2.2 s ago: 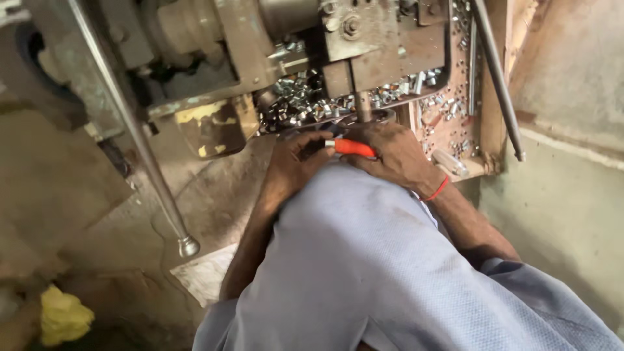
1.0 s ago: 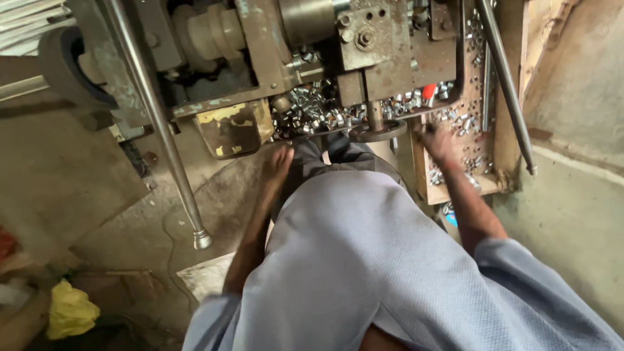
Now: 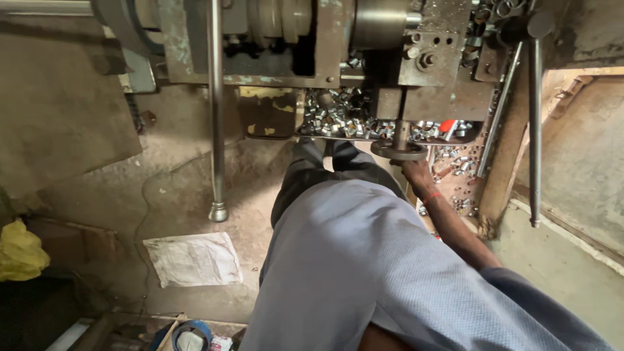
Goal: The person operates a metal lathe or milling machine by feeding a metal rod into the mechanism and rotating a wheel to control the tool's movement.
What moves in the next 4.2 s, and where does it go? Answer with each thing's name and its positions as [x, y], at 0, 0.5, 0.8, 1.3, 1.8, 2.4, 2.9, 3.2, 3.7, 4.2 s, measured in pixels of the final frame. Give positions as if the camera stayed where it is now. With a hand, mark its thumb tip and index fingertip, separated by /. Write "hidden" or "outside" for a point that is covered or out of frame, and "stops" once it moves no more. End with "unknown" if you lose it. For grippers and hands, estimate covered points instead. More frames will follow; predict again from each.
long steel lever with knob end: [215, 102] [215, 102] [238, 88] [198, 72] [179, 84] [159, 70] [155, 69] [151, 76] stops
metal handwheel: [400, 150] [396, 151] [397, 153] [401, 159] stops
left hand: [275, 226]/[272, 226] [146, 200]/[152, 163] [238, 187]/[195, 130] [190, 185]/[175, 164] [91, 207]/[101, 178] [120, 189]/[55, 185] [131, 192]/[64, 182] [69, 184]/[64, 171] stops
right hand: [396, 153]/[395, 152] [368, 140]/[374, 141] [365, 137]/[376, 143] [379, 144]/[384, 136] [378, 146]/[392, 141] [366, 153]/[375, 154] [360, 154]/[367, 165] [402, 180]/[394, 186] [375, 174]/[375, 188] [408, 179]/[407, 183]

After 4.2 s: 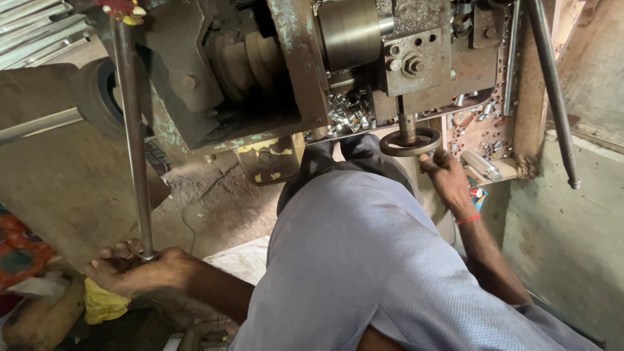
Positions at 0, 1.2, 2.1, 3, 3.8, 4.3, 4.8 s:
left hand: [97, 273]/[86, 261] [92, 270]/[88, 259] [97, 276]/[89, 263] [95, 269]/[95, 256] [107, 276]/[70, 271] [89, 269]/[80, 259] [93, 268]/[81, 258]
right hand: [424, 159]/[423, 162] [457, 136]/[435, 160] [461, 131]/[437, 133] [416, 149]/[410, 151] [397, 159]/[388, 158] [426, 142]/[411, 161] [456, 133]/[427, 156]

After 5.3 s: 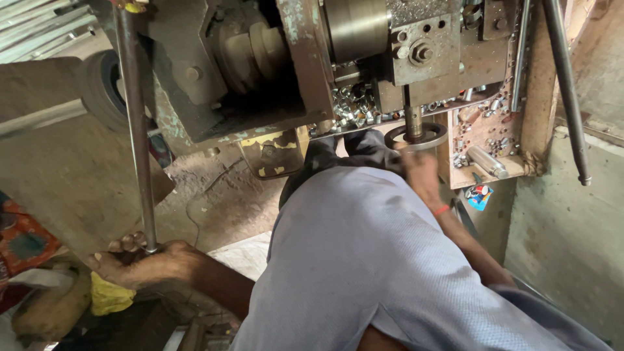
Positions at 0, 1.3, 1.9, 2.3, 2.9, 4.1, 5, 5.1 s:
left hand: [104, 261]/[91, 251] [95, 261]/[94, 251] [95, 262]/[92, 249] [98, 260]/[95, 247] [107, 267]/[106, 252] [97, 265]/[88, 252] stops
right hand: [402, 144]/[404, 150] [405, 151]/[403, 141] [451, 125]/[480, 113] [427, 137]/[419, 148] [395, 154]/[394, 149] [472, 123]/[438, 134] [430, 137]/[416, 149] [402, 141]/[400, 140]

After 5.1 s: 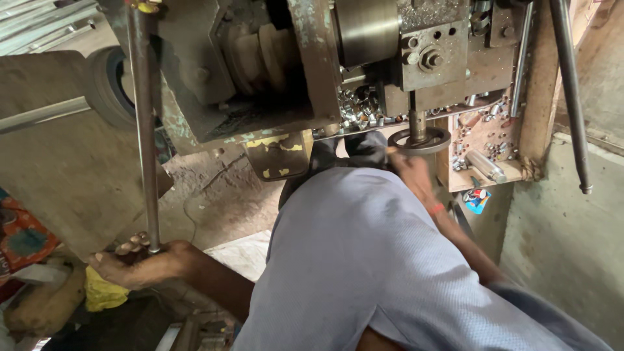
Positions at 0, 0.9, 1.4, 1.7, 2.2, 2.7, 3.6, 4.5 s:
left hand: [101, 265]/[90, 250] [115, 262]/[87, 256] [105, 268]/[91, 252] [101, 267]/[89, 249] [100, 267]/[91, 250] [127, 263]/[93, 263] [106, 267]/[91, 251] [103, 261]/[87, 252]
right hand: [404, 146]/[402, 144] [405, 163]/[391, 152] [415, 141]/[411, 161] [478, 124]/[448, 141] [474, 132]/[452, 158] [431, 153]/[419, 155] [416, 149]/[415, 141] [478, 125]/[455, 141]

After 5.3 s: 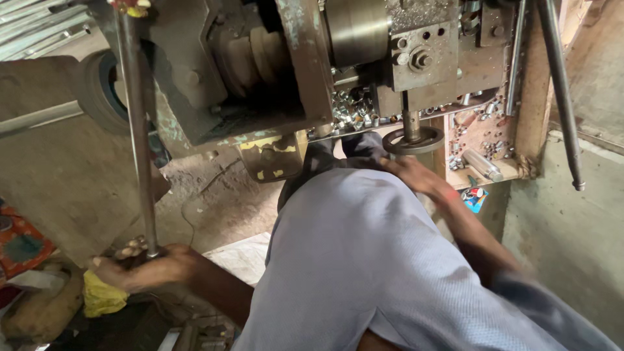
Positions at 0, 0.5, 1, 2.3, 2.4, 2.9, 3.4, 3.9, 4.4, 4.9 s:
left hand: [128, 263]/[92, 265] [142, 259]/[96, 261] [98, 270]/[81, 257] [104, 270]/[81, 261] [103, 268]/[93, 252] [95, 265]/[87, 252] [98, 264]/[82, 254] [101, 263]/[84, 256] [108, 264]/[87, 258] [120, 255]/[92, 262]
right hand: [403, 161]/[399, 163] [403, 157]/[393, 164] [436, 139]/[416, 149] [420, 157]/[411, 156] [406, 169]/[396, 166] [405, 158]/[400, 160] [425, 143]/[407, 147] [469, 129]/[439, 153] [440, 140]/[422, 158] [416, 180]/[397, 170]

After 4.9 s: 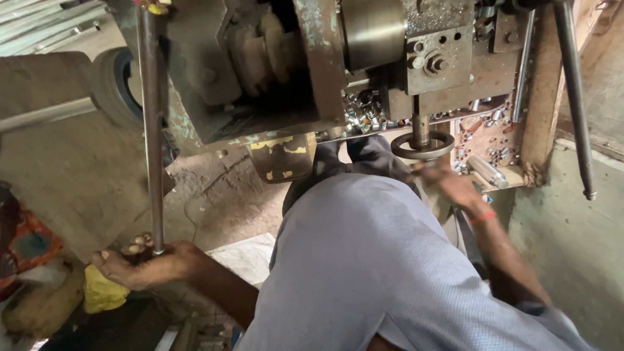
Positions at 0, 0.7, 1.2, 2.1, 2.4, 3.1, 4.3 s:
left hand: [126, 251]/[98, 258] [103, 266]/[89, 253] [124, 246]/[104, 256] [108, 261]/[89, 250] [119, 255]/[97, 258] [103, 261]/[85, 257] [107, 261]/[88, 260]
right hand: [423, 185]/[404, 174] [430, 156]/[423, 155] [476, 138]/[442, 145] [414, 148]/[411, 147] [410, 167]/[409, 165] [426, 151]/[419, 147] [399, 155]/[397, 155]

